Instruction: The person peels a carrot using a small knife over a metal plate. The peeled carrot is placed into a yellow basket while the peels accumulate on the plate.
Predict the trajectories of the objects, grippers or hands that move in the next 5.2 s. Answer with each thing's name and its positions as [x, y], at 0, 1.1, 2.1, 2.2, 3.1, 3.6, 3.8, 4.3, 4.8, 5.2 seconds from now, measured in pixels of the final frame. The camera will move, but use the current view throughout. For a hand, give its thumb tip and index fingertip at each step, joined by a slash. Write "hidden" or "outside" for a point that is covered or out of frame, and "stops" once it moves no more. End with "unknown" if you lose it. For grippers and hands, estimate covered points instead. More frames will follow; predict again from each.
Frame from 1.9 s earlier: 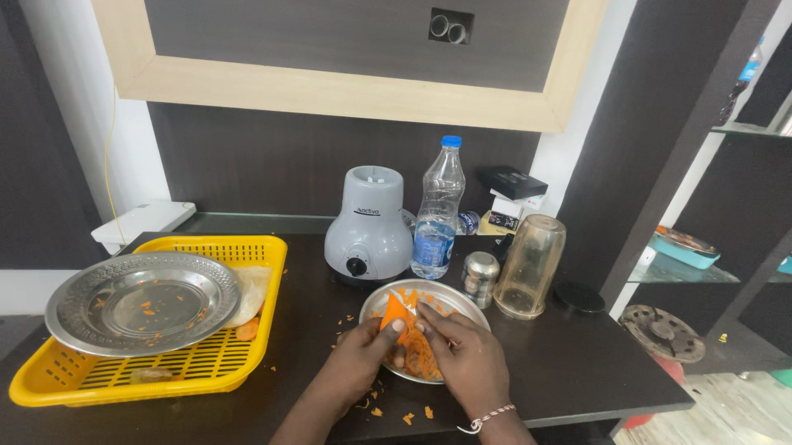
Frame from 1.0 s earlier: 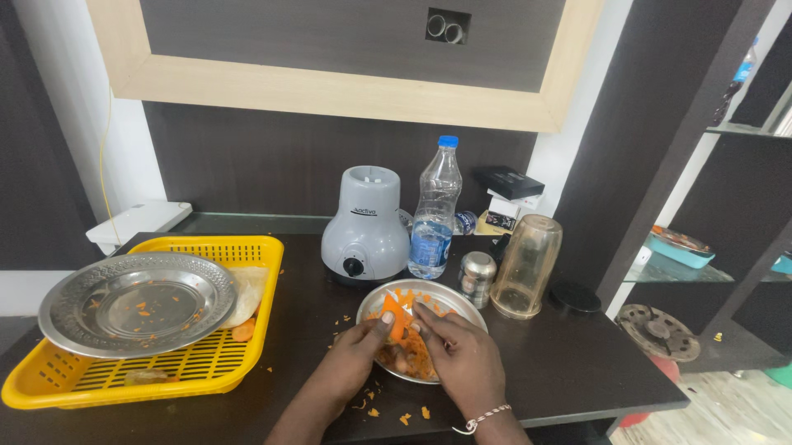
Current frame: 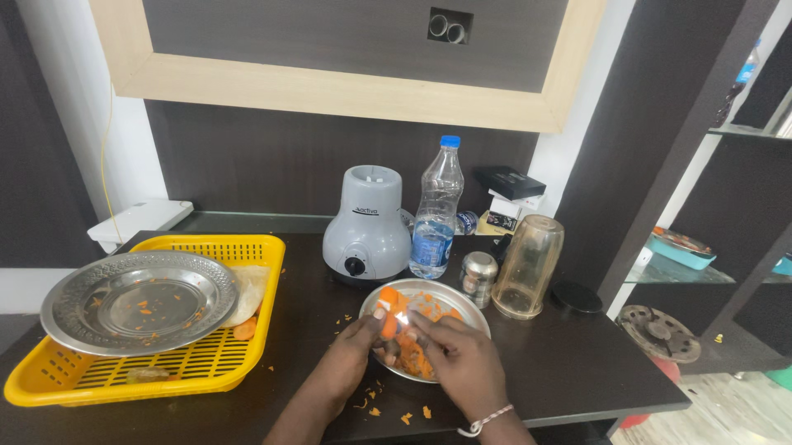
orange carrot: [389, 311] [389, 311] [379, 307] [376, 303] [387, 320] [396, 328] stops
left hand: [379, 311]/[398, 332] [374, 306]/[397, 341] [365, 301]/[391, 336] [361, 301]/[389, 328] [397, 339]/[389, 321] [385, 331]/[383, 318] [381, 328]/[380, 318] [379, 328]/[388, 328] [379, 323]/[391, 325] [384, 325]/[394, 329]

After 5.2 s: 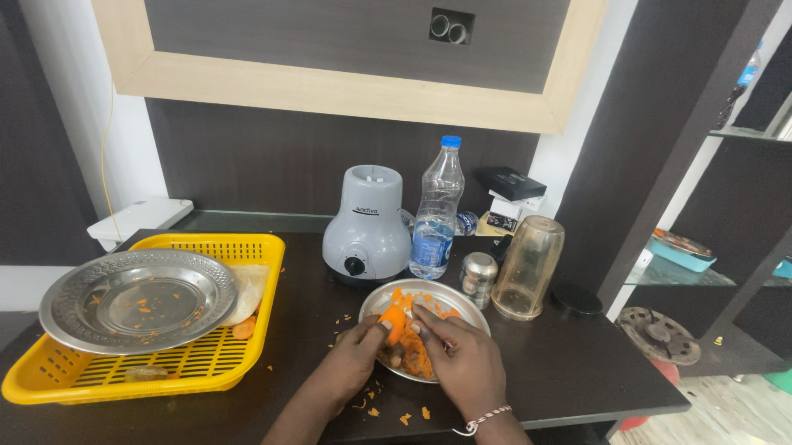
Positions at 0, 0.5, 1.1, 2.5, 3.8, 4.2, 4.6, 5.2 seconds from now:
orange carrot: [392, 325] [392, 311] [390, 305] [401, 315] [401, 323] [403, 320] [407, 323] [407, 315]
small knife with pink handle: [415, 320] [441, 309] [426, 323] [420, 316] stops
left hand: [383, 324]/[393, 328] [392, 332]/[383, 304] [395, 333]/[376, 293] [402, 335]/[396, 328] [391, 328]/[398, 326] [388, 328]/[389, 326] [403, 332]/[409, 334] [402, 327]/[414, 338]
right hand: [417, 329]/[415, 300] [442, 314]/[445, 294] [428, 326]/[430, 311] [429, 333]/[418, 300] [407, 349]/[413, 309] [403, 350]/[416, 303] [396, 361]/[418, 293] [407, 347]/[418, 306]

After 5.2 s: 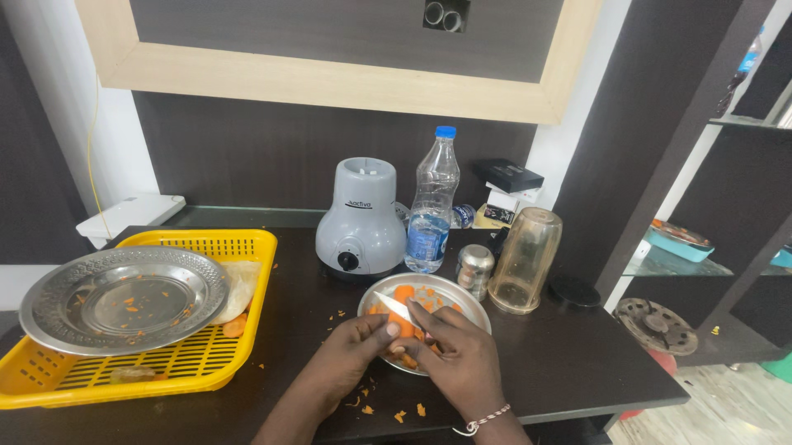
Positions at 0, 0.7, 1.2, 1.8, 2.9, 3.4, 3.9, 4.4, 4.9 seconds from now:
orange carrot: [401, 313] [397, 311] [397, 312] [395, 314] [391, 314] [391, 316] [404, 319] [374, 309] [368, 306]
small knife with pink handle: [413, 318] [414, 317] [413, 320] [416, 319] [415, 319] [418, 320] [426, 313] [440, 296] [435, 306]
small round steel plate: [424, 325] [424, 325] [424, 325] [424, 325] [424, 325] [424, 325] [424, 325] [399, 341] [391, 339]
left hand: [396, 325]/[409, 336] [396, 323]/[404, 322] [392, 324]/[406, 327] [385, 320]/[404, 332] [382, 322]/[398, 327] [380, 315]/[398, 327] [401, 315]/[401, 323] [370, 323]/[360, 296] [371, 323]/[338, 280]
right hand: [401, 346]/[412, 303] [401, 345]/[412, 296] [402, 345]/[409, 305] [398, 345]/[412, 298] [399, 345]/[412, 302] [398, 347]/[413, 297] [402, 344]/[424, 287] [430, 318]/[446, 277] [424, 319]/[415, 291]

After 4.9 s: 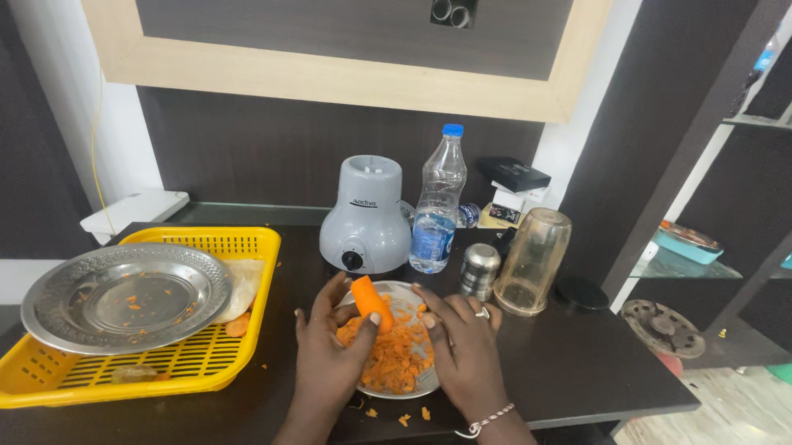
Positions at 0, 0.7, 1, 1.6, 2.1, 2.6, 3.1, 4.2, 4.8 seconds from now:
orange carrot: [371, 304] [373, 301] [382, 305] [388, 317] stops
small knife with pink handle: [439, 305] [426, 302] [433, 299] [413, 312] [411, 312] [400, 312] [415, 312] [413, 320] [417, 310]
left hand: [374, 322]/[342, 277] [375, 320]/[359, 281] [379, 323]/[355, 275] [373, 324]/[376, 288] [384, 311]/[393, 288] stops
right hand: [428, 318]/[420, 290] [420, 307]/[413, 297] [437, 300]/[432, 291] [385, 354]/[402, 283] [385, 344]/[404, 282] [391, 341]/[396, 296] [385, 337]/[412, 269] [390, 338]/[402, 291] [391, 338]/[404, 277]

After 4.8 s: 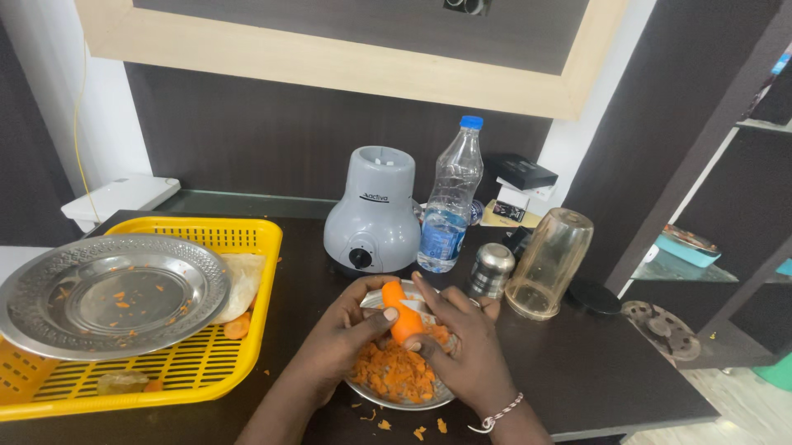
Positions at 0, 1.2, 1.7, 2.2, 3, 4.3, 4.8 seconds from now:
orange carrot: [401, 313] [388, 301] [394, 305] [391, 307] [387, 307] [386, 308] [394, 306]
small knife with pink handle: [432, 313] [426, 320] [426, 322] [426, 315] [424, 324] [425, 328] [429, 314]
left hand: [394, 312]/[396, 286] [385, 305]/[379, 281] [393, 304]/[381, 279] [395, 306]/[392, 277] [392, 295]/[391, 280] [387, 292]/[392, 287] [384, 301]/[397, 283]
right hand: [404, 342]/[417, 278] [401, 328]/[410, 305] [402, 337]/[411, 295] [400, 334]/[413, 309] [400, 336]/[410, 302] [403, 339]/[406, 304] [400, 334]/[414, 284]

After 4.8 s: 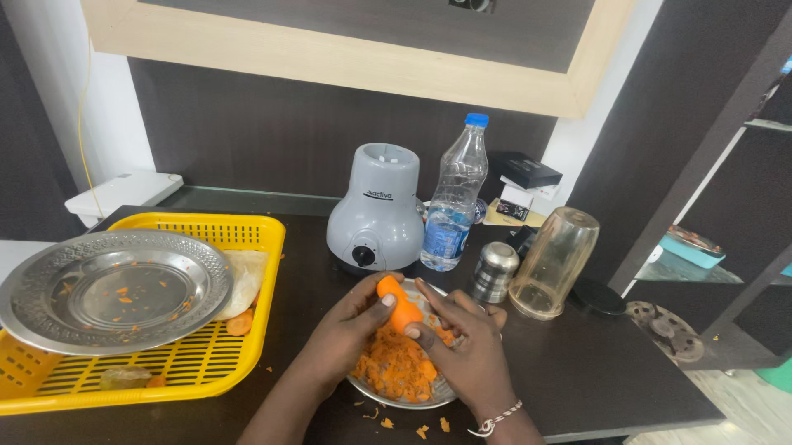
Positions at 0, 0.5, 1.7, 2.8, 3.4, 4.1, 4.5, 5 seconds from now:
orange carrot: [398, 304] [394, 306] [390, 307] [389, 302] [377, 289] [385, 304] stops
small knife with pink handle: [433, 313] [427, 316] [427, 318] [433, 319] [430, 313] [420, 306] [414, 306] [412, 316]
left hand: [388, 299]/[401, 282] [393, 297]/[399, 272] [389, 293]/[397, 280] [380, 286]/[388, 279] [373, 279]/[366, 263] [376, 285]/[383, 263] [375, 284]/[387, 271] [375, 285]/[386, 279]
right hand: [405, 333]/[419, 283] [402, 336]/[411, 292] [405, 334]/[411, 295] [411, 330]/[417, 299] [421, 306]/[422, 302] [405, 312]/[410, 265] [393, 329]/[398, 282] [395, 325]/[395, 296]

